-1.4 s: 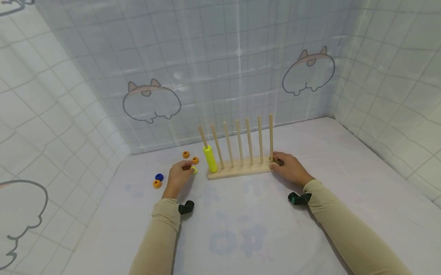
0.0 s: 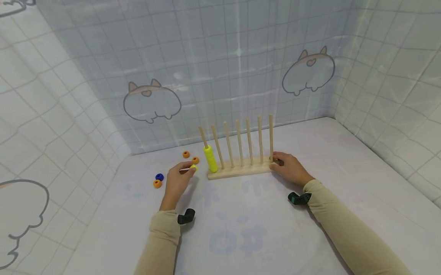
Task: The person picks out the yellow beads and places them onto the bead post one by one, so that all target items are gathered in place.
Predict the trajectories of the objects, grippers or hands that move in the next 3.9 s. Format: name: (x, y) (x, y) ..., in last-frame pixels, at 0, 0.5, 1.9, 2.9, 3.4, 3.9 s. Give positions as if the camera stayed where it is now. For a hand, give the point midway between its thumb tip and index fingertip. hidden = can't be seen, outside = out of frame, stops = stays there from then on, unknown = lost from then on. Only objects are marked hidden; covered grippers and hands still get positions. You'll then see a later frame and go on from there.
yellow bead: (194, 167) (195, 166) (194, 160) (195, 160) (194, 160) (194, 151)
left hand: (187, 166) (188, 165) (188, 159) (188, 160) (187, 159) (188, 150)

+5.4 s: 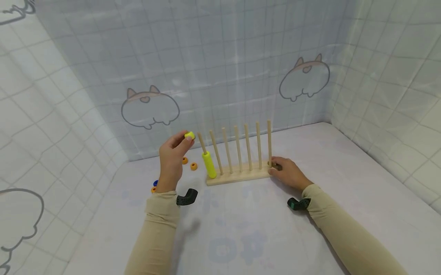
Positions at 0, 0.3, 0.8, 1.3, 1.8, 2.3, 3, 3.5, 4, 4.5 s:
yellow bead: (189, 135) (191, 133) (192, 129) (195, 130) (198, 131) (198, 131) (198, 132) (199, 133) (201, 139) (204, 151)
left hand: (182, 134) (183, 131) (185, 128) (189, 128) (192, 130) (192, 131) (192, 131) (192, 132) (191, 133) (186, 136)

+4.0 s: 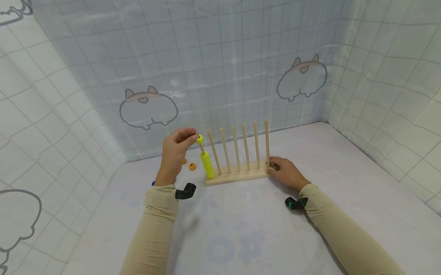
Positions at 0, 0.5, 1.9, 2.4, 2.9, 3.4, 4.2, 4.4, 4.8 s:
yellow bead: (199, 139) (203, 151) stops
left hand: (189, 133) (184, 136) (195, 149) (195, 151) (198, 150) (197, 154) (196, 152) (195, 152) (191, 152)

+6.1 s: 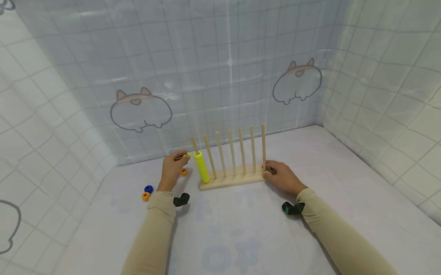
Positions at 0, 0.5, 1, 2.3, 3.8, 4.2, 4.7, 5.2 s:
yellow bead: (187, 155) (184, 156) (184, 154) (184, 147) (184, 138) (183, 134) (186, 132) (188, 132)
left hand: (181, 154) (178, 154) (178, 152) (177, 146) (176, 135) (175, 132) (178, 130) (181, 130)

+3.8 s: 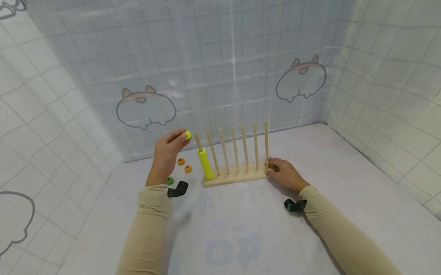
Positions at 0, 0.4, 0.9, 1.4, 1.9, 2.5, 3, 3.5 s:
yellow bead: (187, 135) (187, 132) (190, 130) (192, 130) (193, 131) (195, 132) (196, 135) (197, 137)
left hand: (179, 133) (179, 129) (182, 127) (185, 127) (186, 128) (187, 130) stops

